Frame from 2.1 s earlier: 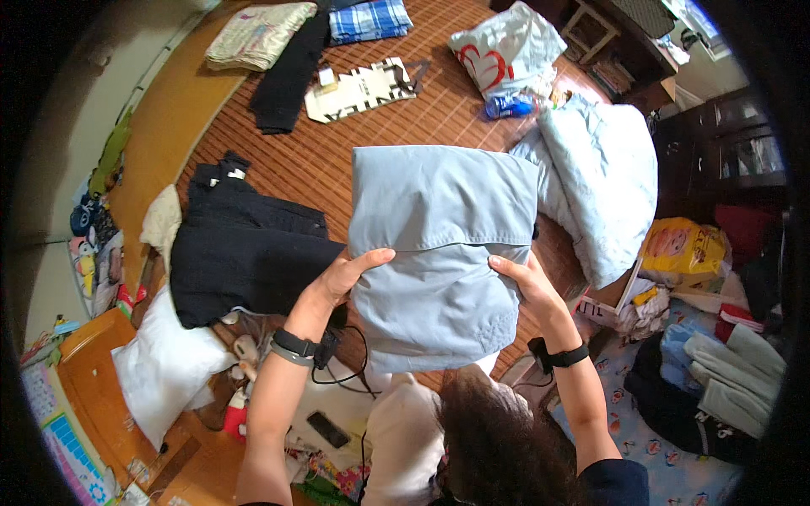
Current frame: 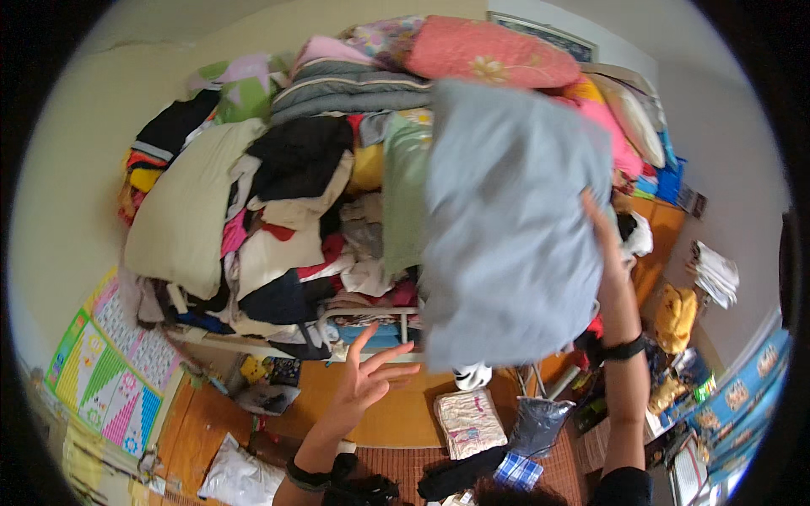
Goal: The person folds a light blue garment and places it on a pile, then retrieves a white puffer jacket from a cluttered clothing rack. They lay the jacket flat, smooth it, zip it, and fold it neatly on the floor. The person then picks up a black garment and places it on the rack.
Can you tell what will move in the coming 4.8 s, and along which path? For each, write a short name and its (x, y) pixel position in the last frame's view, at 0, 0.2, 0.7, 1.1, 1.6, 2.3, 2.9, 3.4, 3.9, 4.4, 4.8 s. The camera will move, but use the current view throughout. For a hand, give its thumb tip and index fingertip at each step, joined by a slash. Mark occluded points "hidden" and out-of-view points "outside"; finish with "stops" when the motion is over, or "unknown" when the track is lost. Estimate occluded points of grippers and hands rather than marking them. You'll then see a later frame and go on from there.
light blue folded garment: (513, 225) (529, 144) (522, 197) (510, 178) (504, 176) (498, 189) stops
white puffer jacket: (276, 257) (276, 257) (276, 257) (276, 257) (276, 257) (276, 257) (276, 257) (276, 257) (276, 257) (276, 257) (283, 238)
black garment: (301, 157) (301, 157) (301, 157) (301, 157) (301, 157) (301, 157) (301, 157) (304, 146) (311, 138) (296, 154) (266, 173)
left hand: (385, 379)/(374, 325) (331, 386)/(327, 363) (304, 410)/(311, 404) (304, 412)/(309, 405) (308, 402)/(314, 396) (287, 364)/(295, 358) (269, 365)/(276, 361) (244, 356)/(252, 353) (252, 361)/(257, 357) (287, 298)/(278, 271) (272, 236)/(275, 220)
right hand: (586, 196)/(574, 196) (578, 138)/(560, 141) (556, 168)/(571, 181) (478, 260)/(467, 205) (464, 246)/(454, 214) (396, 276)/(380, 243) (279, 203)/(258, 159) (293, 139)/(274, 127) (312, 120)/(313, 110) (279, 186)/(272, 142) (316, 223)/(314, 198)

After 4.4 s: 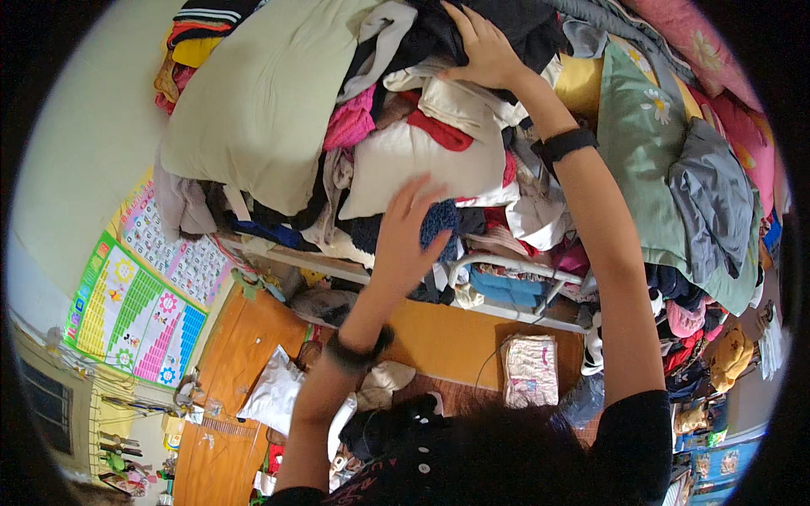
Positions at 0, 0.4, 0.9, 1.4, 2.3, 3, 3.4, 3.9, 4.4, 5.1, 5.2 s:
white puffer jacket: (418, 162) (437, 141) (401, 136) (404, 138) (434, 167) (402, 169) (401, 160) (397, 158) (427, 155) (427, 221) (438, 222)
black garment: (487, 32) (497, 49) stops
left hand: (447, 236)/(442, 195) (421, 134)/(431, 113) (407, 113)/(419, 95) (388, 120)/(406, 99) (430, 218)/(441, 170) (375, 131)/(391, 105) (367, 118)/(388, 95) (361, 123)/(386, 96) (366, 128)/(390, 105) (382, 163)/(403, 111) (406, 159)/(449, 114)
right hand: (444, 67)/(447, 5) (514, 140)/(519, 104) (502, 208)/(492, 195) (663, 381)/(678, 368) (501, 223)/(490, 213) (414, 200)/(384, 142) (442, 151)/(411, 130) (426, 164)/(407, 136) (400, 154)/(392, 140) (450, 216)/(439, 200) (447, 214)/(437, 200)

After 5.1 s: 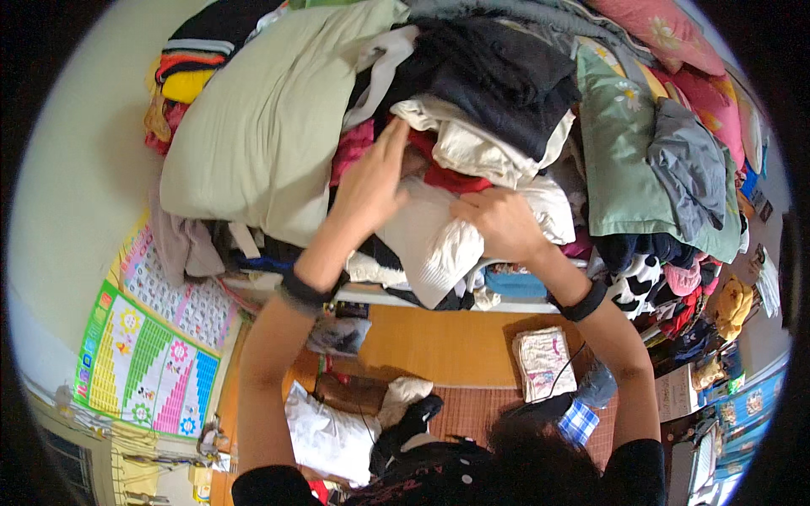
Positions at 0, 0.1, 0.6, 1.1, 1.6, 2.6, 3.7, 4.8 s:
white puffer jacket: (449, 234) (457, 235) (466, 192) (479, 265) (564, 267) (582, 377) outside outside
left hand: (396, 185)/(413, 133) (422, 179)/(463, 133) (450, 110)/(483, 101) (453, 101)/(486, 97) (486, 178)/(506, 145) (520, 330)/(529, 311) outside/(568, 502) outside
right hand: (471, 226)/(460, 213) (468, 226)/(458, 213) (446, 214)/(437, 205) (537, 327)/(539, 314) (667, 316)/(666, 306) (656, 394)/(648, 381) outside outside

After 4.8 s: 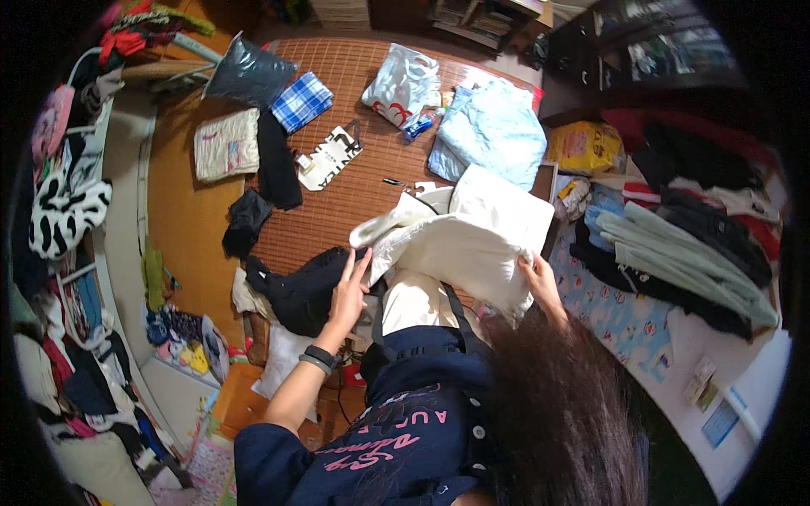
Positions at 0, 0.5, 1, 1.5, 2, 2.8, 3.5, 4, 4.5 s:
white puffer jacket: (462, 240) (483, 223) (441, 192) (357, 209) (357, 209) (372, 230) (385, 238) (384, 243) (379, 234)
left hand: (358, 290)/(374, 255) (411, 291)/(408, 257) (386, 336)/(381, 325) (432, 322)/(433, 313) (362, 256)/(352, 254) (435, 261)/(432, 252) (420, 287)/(422, 280) (411, 290)/(409, 284) (388, 267)/(384, 263)
right hand: (519, 261)/(516, 255) (505, 285)/(506, 278) (512, 234)/(505, 217) (430, 216)/(420, 195) (395, 219)/(399, 198) (433, 260)/(427, 266) (433, 269)/(429, 273) (434, 265)/(435, 262) (423, 238)/(421, 230)

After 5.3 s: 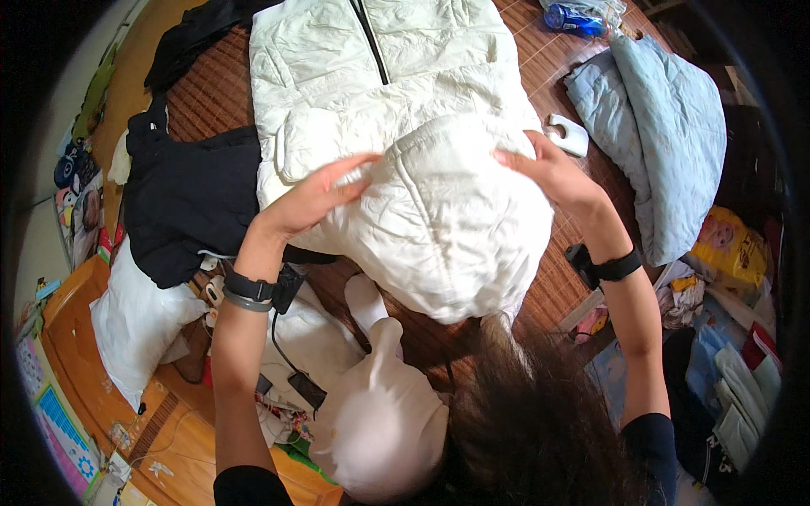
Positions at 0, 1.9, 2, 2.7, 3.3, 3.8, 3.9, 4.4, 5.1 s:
white puffer jacket: (405, 139) (388, 125) (387, 126) (397, 121) (394, 133) (393, 135) (391, 138) (394, 145) (399, 146)
left hand: (358, 176)/(382, 170) (451, 296)/(452, 291) (387, 220)/(387, 215) (358, 197)/(355, 163) (319, 186)/(314, 159) (325, 205)/(330, 175) (326, 203)/(333, 180) (324, 205)/(331, 185) (418, 216)/(400, 187)
right hand: (492, 148)/(480, 139) (395, 161)/(379, 132) (422, 121)/(420, 115) (629, 155)/(634, 146) (499, 146)/(511, 144) (542, 166)/(542, 149) (531, 156)/(532, 148) (508, 156)/(514, 145) (473, 243)/(459, 224)

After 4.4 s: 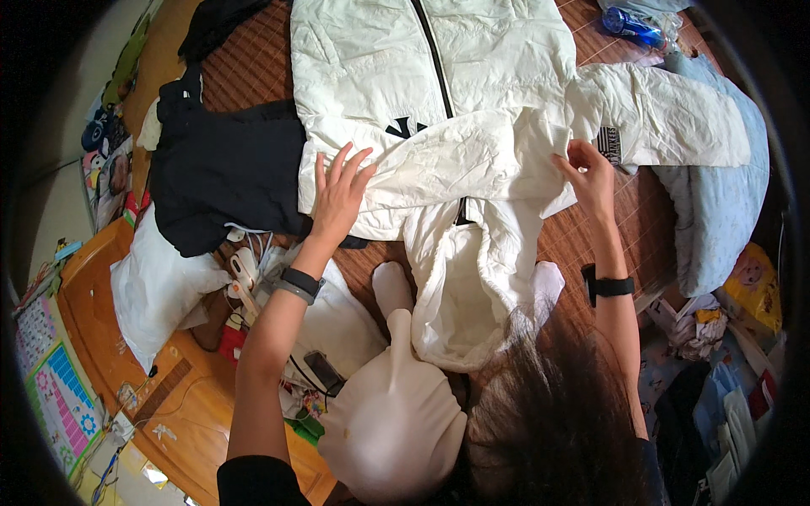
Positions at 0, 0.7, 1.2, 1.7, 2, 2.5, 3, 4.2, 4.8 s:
left hand: (361, 187)/(371, 168) (460, 213)/(444, 179) (544, 263)/(530, 257) (553, 311)/(531, 301) (370, 126)/(374, 124) (362, 106)/(362, 92) (384, 182)/(386, 125) (456, 179)/(459, 138) (414, 164)/(397, 122)
right hand: (558, 159)/(564, 149) (513, 246)/(500, 224) (512, 248)/(495, 226) (496, 258)/(485, 235) (557, 238)/(557, 208) (586, 219)/(581, 199) (576, 201)/(566, 187) (634, 169)/(626, 154) (507, 165)/(509, 130)

